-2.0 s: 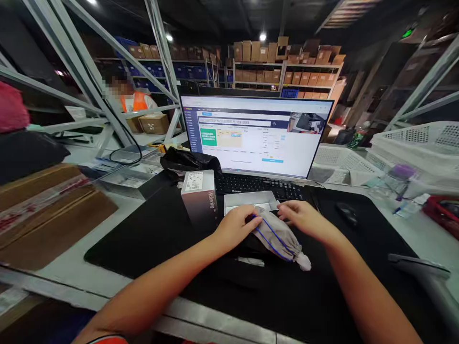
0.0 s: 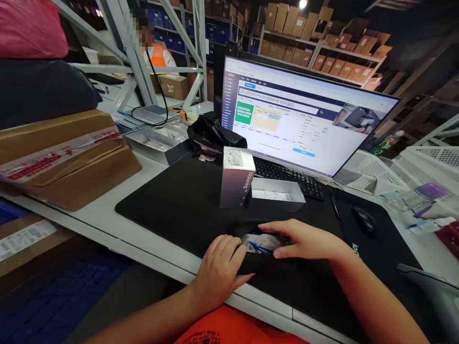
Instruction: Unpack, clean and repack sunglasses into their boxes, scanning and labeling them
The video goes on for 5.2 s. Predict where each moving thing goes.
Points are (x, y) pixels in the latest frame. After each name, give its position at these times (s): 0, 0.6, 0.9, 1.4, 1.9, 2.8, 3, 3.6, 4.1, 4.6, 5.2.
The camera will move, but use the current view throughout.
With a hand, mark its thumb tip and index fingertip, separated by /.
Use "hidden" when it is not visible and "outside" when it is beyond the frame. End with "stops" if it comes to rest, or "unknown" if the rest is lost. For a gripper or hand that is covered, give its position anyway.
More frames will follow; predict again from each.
black zippered sunglasses case: (261, 256) (261, 258) (265, 255) (263, 253) (254, 244) (254, 236) (253, 235) (247, 274) (243, 255) (271, 253) (304, 236)
left hand: (251, 264)/(247, 249) (245, 265)/(253, 249) (245, 264)/(246, 247) (242, 269)/(239, 223) (217, 243)/(219, 246) (258, 223)/(247, 237) (231, 216)/(220, 232) (272, 245)/(272, 257) (241, 250)/(244, 237) (262, 274)/(266, 221) (279, 268)/(291, 203)
right hand: (275, 256)/(258, 228) (280, 293)/(265, 253) (292, 269)/(289, 248) (284, 276)/(281, 227) (267, 258)/(261, 228) (261, 251)/(259, 213) (261, 254)/(257, 213) (241, 284)/(237, 238) (257, 241)/(245, 239) (303, 245)/(288, 237) (341, 189)/(325, 198)

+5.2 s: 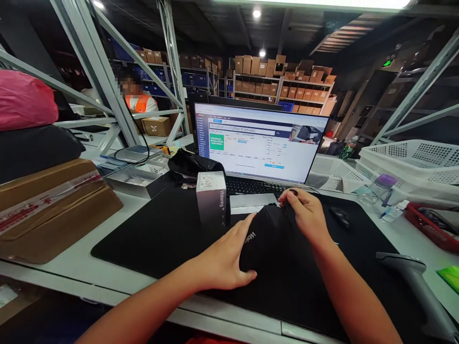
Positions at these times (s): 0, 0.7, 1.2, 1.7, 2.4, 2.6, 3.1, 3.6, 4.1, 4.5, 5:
black zippered sunglasses case: (267, 239) (279, 207) (340, 192) (310, 223) (261, 238) (262, 234) (286, 216) (265, 228) (257, 240) stops
silver inner box tray: (251, 204) (251, 204) (264, 215) (254, 242) (257, 250) (257, 249) (248, 245) (251, 252) (256, 244) stops
left hand: (253, 276)/(256, 212) (262, 227)/(273, 195) (249, 228)/(249, 234) (260, 265)/(258, 271) (247, 267)/(236, 228) (247, 270)/(228, 226) (247, 274)/(228, 229) (247, 272)/(233, 239) (242, 268)/(236, 230) (241, 268)/(241, 235) (239, 265)/(237, 226)
right hand: (288, 192)/(282, 202) (284, 217)/(281, 186) (365, 180)/(372, 167) (321, 192)/(320, 181) (282, 228)/(285, 233) (279, 229)/(282, 224) (298, 202)/(299, 193) (279, 211)/(282, 207) (278, 232)/(284, 246) (287, 230)/(283, 220) (277, 242)/(283, 239)

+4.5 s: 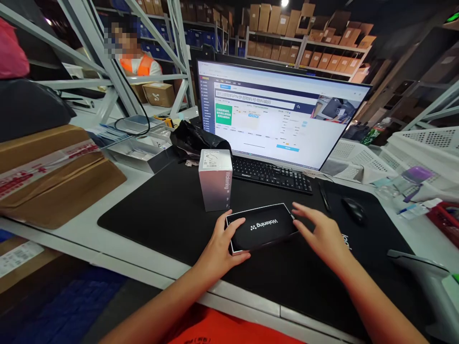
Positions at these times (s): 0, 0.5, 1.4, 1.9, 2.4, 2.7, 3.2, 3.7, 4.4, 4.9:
black zippered sunglasses case: (263, 226) (261, 225) (252, 226) (251, 225) (254, 226) (252, 225) (286, 196) (282, 241) (297, 230) (286, 243)
silver inner box tray: (263, 232) (261, 230) (254, 231) (254, 229) (253, 232) (252, 233) (278, 206) (283, 243) (289, 239) (284, 249)
silver box sleeve with sunglasses print: (216, 180) (216, 180) (216, 180) (216, 180) (216, 180) (213, 189) (196, 210) (218, 233) (211, 225) (213, 247)
left hand: (243, 253)/(245, 221) (241, 250)/(241, 211) (249, 248)/(233, 203) (248, 246)/(232, 203) (249, 230)/(234, 185) (234, 186)/(236, 144) (161, 221)/(168, 190) (191, 246)/(195, 205) (180, 261)/(181, 257) (167, 300)/(161, 282)
right hand: (297, 222)/(293, 210) (285, 234)/(291, 231) (260, 255)/(253, 243) (259, 260)/(246, 242) (271, 251)/(278, 236) (267, 250)/(280, 236) (290, 223)/(309, 213) (295, 267)/(307, 257) (307, 257)/(326, 246) (298, 270)/(314, 257)

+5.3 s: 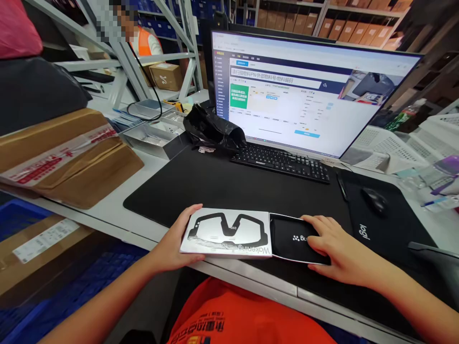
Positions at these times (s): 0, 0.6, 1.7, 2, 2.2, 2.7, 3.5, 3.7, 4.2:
black zippered sunglasses case: (296, 239) (292, 239) (310, 240) (298, 223) (294, 208) (291, 207) hidden hidden hidden
silver inner box tray: (297, 244) (294, 242) (312, 243) (299, 228) (296, 214) (292, 218) hidden hidden hidden
silver box sleeve with sunglasses print: (227, 234) (227, 236) (236, 238) (238, 230) (230, 219) (225, 213) (252, 233) (254, 230) (260, 218)
left hand: (205, 254)/(200, 206) (206, 256)/(199, 208) (215, 262)/(212, 214) (219, 252)/(212, 209) (211, 240)/(197, 200) (195, 223)/(193, 190) (226, 247)/(222, 215) (229, 242)/(223, 204) (234, 211)/(225, 193)
right hand: (312, 263)/(323, 256) (294, 248)/(313, 256) (335, 267)/(338, 211) (327, 236)/(321, 197) (334, 211)/(310, 183) (316, 203)/(304, 187) (316, 239)/(302, 206) (317, 237)/(305, 202) (301, 203)/(287, 189)

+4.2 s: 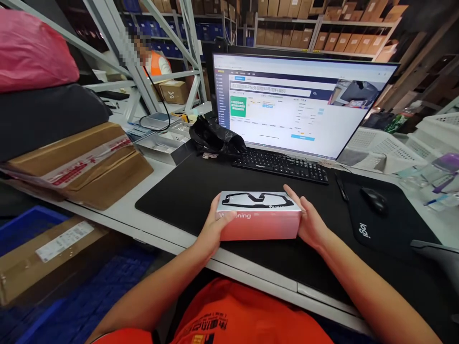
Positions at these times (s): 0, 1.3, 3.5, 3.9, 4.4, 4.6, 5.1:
silver box sleeve with sunglasses print: (258, 215) (261, 202) (243, 185) (244, 184) (251, 191) stops
grey handheld barcode scanner: (441, 261) (441, 261) (337, 258) (337, 257) outside (458, 256) (448, 259)
left hand: (233, 206)/(226, 192) (263, 219)/(240, 184) (236, 185)/(230, 174) (233, 184)/(227, 173) (237, 191)/(238, 180) (237, 193)/(241, 184) (237, 193)/(243, 180)
right hand: (295, 198)/(284, 188) (283, 204)/(259, 212) (327, 269)/(316, 243) (316, 268)/(308, 256) (441, 248)/(453, 258) unknown

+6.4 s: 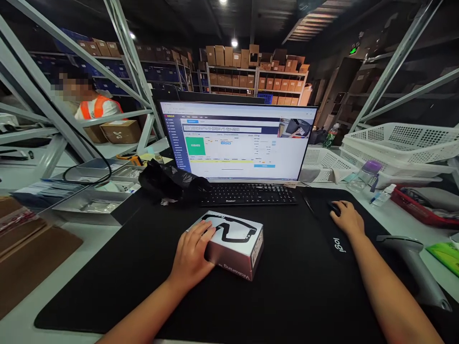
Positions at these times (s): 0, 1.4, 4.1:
silver box sleeve with sunglasses print: (229, 244) (234, 255) outside
black computer mouse: (335, 208) hidden outside
crumpled black plastic mailer bag: (172, 182) (163, 185) hidden
left hand: (211, 246)/(215, 229) (215, 258)/(225, 237) outside
right hand: (333, 210)/(333, 203) (185, 222)/(183, 213) unknown

